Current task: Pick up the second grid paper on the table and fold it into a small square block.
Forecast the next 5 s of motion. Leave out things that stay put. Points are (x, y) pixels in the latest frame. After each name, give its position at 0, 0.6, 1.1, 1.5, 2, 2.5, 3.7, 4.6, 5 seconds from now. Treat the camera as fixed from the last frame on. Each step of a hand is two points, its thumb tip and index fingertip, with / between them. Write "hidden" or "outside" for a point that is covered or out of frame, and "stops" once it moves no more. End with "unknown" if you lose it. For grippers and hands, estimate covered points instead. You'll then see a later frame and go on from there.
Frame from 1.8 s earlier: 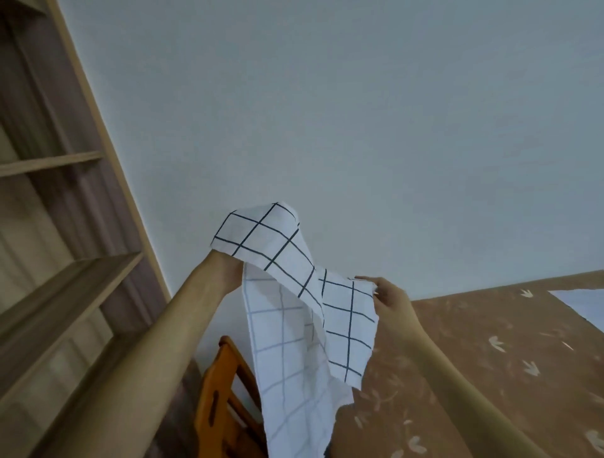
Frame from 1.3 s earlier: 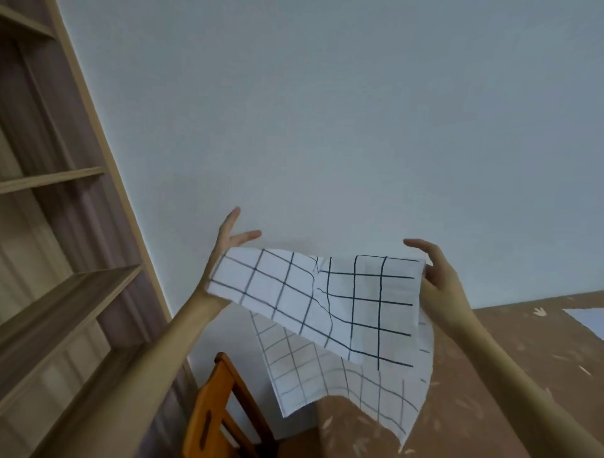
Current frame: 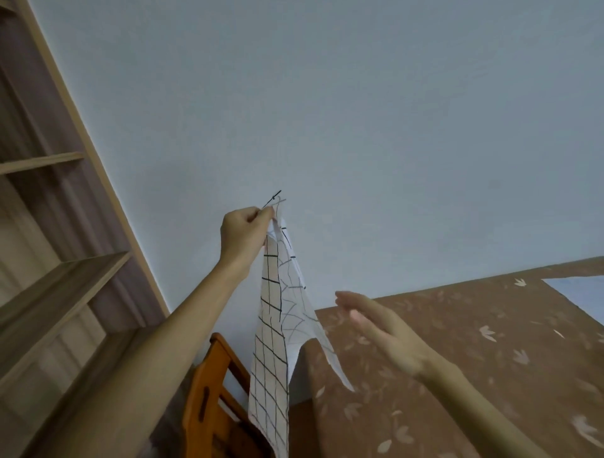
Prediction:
white grid-patterned sheet: (280, 321) (294, 333) (366, 340) (407, 340) (426, 337) (466, 357) (490, 368) (484, 348) (484, 359)
left hand: (270, 211)/(265, 233) (297, 216)/(287, 243) (398, 238)/(377, 248) (330, 230)/(330, 231) (338, 227)/(314, 251) (421, 248)/(412, 271) (435, 240)/(427, 271) (409, 236)/(386, 254) (432, 259)/(399, 229)
right hand: (346, 317)/(335, 292) (322, 387)/(333, 334) (379, 321)/(397, 339) (448, 303)/(482, 317) (481, 265)/(533, 287) (450, 255)/(478, 279) (488, 235)/(492, 259) (522, 224)/(523, 239) (496, 236)/(494, 242)

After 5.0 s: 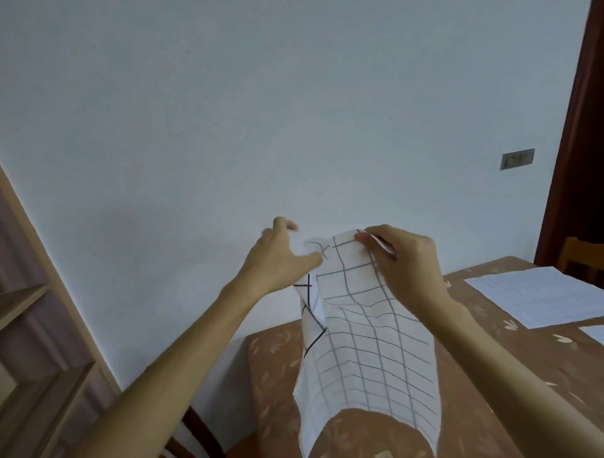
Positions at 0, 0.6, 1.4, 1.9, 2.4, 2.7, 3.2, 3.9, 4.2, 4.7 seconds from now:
white grid-patterned sheet: (365, 340) (352, 339) (320, 322) (376, 331) (350, 331) (350, 327) (356, 325) (343, 334) (341, 329) (342, 326)
left hand: (322, 258)/(299, 235) (319, 247)/(318, 255) (323, 227)/(320, 236) (320, 245)/(320, 243) (327, 246)/(325, 236) (329, 219)/(320, 239) (318, 233)/(315, 224) (340, 250)/(324, 222) (337, 271)/(332, 255) (323, 268)/(321, 258)
right hand: (364, 233)/(367, 238) (368, 239)/(370, 236) (367, 259)/(364, 229) (370, 259)/(380, 218) (382, 258)/(379, 236) (407, 218)/(404, 248) (398, 240)/(392, 236) (327, 224)/(329, 228) (333, 223)/(333, 217) (366, 191)/(367, 199)

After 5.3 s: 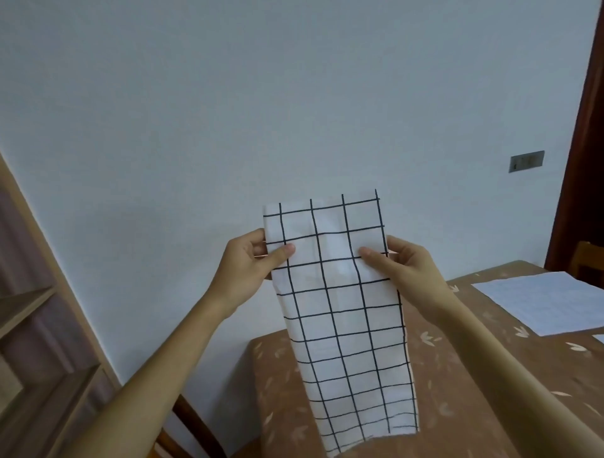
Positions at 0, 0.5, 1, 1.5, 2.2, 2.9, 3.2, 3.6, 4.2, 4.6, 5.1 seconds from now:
white grid-patterned sheet: (344, 316) (343, 330) (326, 336) (330, 321) (320, 327) (333, 342) (334, 339) (331, 309) (331, 348) (318, 323) (317, 342)
left hand: (290, 247)/(292, 237) (273, 243)/(285, 238) (292, 253)/(286, 238) (290, 272)/(294, 259) (286, 260)/(291, 247) (260, 250)/(280, 253) (286, 275)/(283, 248) (287, 260)/(293, 253) (264, 270)/(291, 273) (284, 263)/(281, 232) (277, 277)/(284, 266)
right hand: (359, 247)/(359, 254) (387, 249)/(376, 251) (365, 249)/(372, 227) (365, 245)/(357, 242) (366, 248)/(355, 248) (382, 267)/(369, 269) (387, 246)/(362, 239) (359, 269)/(351, 264) (390, 265)/(370, 271) (358, 282)/(352, 266) (359, 283)/(350, 274)

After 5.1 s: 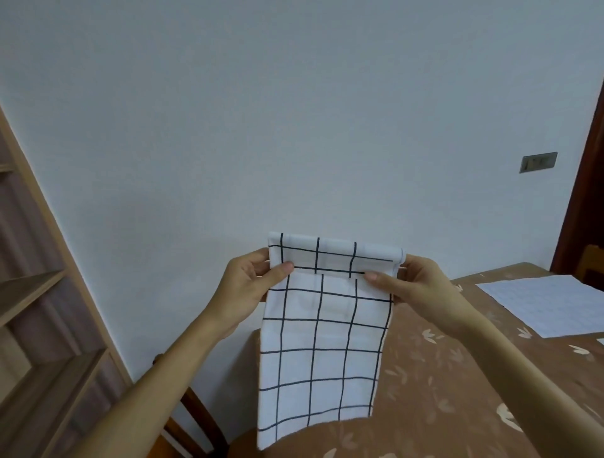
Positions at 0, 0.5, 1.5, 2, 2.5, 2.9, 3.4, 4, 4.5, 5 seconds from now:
white grid-patterned sheet: (326, 330) (322, 322) (336, 306) (340, 308) (331, 303) (325, 291) (336, 290) (342, 292) (340, 283) (333, 299)
left hand: (288, 266)/(295, 255) (276, 260)/(287, 263) (294, 269)/(296, 256) (293, 273)/(300, 259) (289, 268)/(290, 257) (282, 263)/(274, 242) (291, 274)/(298, 262) (267, 270)/(296, 281) (311, 310)/(309, 275) (338, 299)/(341, 288)
right hand: (369, 275)/(360, 265) (394, 261)/(369, 266) (368, 279)/(363, 264) (375, 266)/(366, 259) (396, 252)/(369, 252) (377, 266)/(362, 271) (379, 266)/(367, 263) (398, 277)/(383, 283) (364, 281)/(368, 285) (339, 295)/(324, 302)

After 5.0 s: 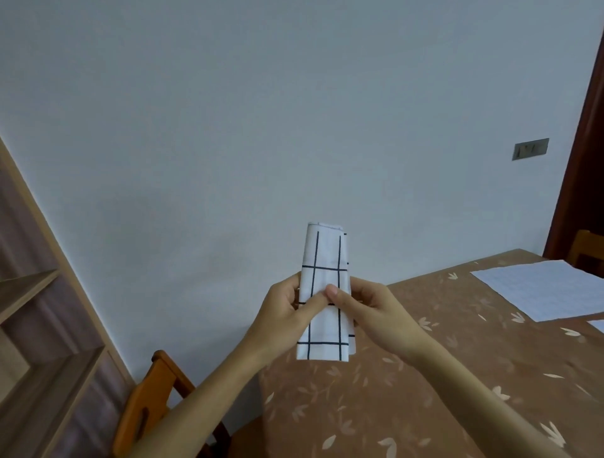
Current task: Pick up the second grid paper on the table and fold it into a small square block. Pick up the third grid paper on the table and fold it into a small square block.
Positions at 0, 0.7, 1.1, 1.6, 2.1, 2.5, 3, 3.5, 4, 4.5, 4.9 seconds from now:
white grid-patterned sheet: (326, 288) (330, 323) (311, 332) (288, 348) (287, 398) stops
left hand: (330, 288)/(334, 277) (306, 300)/(312, 307) (295, 330)/(290, 310) (289, 358)/(286, 355) (287, 409)/(274, 393) (284, 416)/(286, 399) (280, 428)/(278, 411) outside outside unknown
right hand: (332, 284)/(318, 292) (349, 290)/(330, 301) (312, 324)/(317, 339) (294, 346)/(301, 362) (295, 400)/(301, 400) (296, 409)/(294, 394) (305, 419)/(304, 414) outside outside unknown

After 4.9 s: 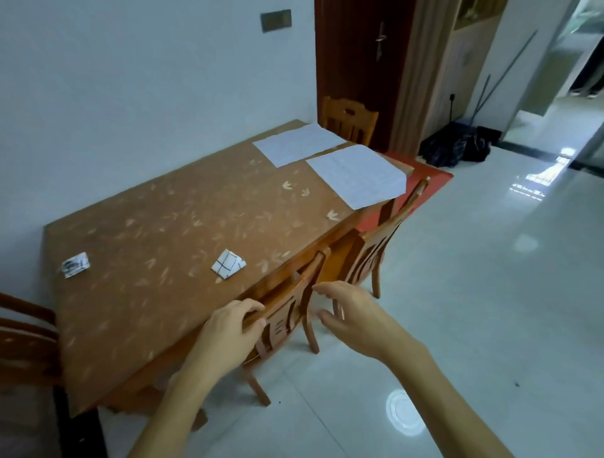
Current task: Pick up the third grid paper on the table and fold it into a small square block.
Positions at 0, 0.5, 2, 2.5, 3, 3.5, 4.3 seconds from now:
white grid-patterned sheet: (359, 176) (359, 176) (359, 176) (363, 177) (364, 161) (365, 140) (340, 114)
left hand: (264, 317)/(267, 303) (364, 232)/(363, 225) (371, 189)/(367, 190) (364, 198)/(357, 195) (347, 134)/(344, 132) (367, 113)/(361, 132) (365, 53)/(365, 55)
right hand: (320, 306)/(312, 285) (396, 227)/(386, 214) (406, 173)/(399, 175) (399, 170)/(397, 169) (389, 142)/(383, 143) (389, 129)/(374, 122) (370, 73)/(351, 95)

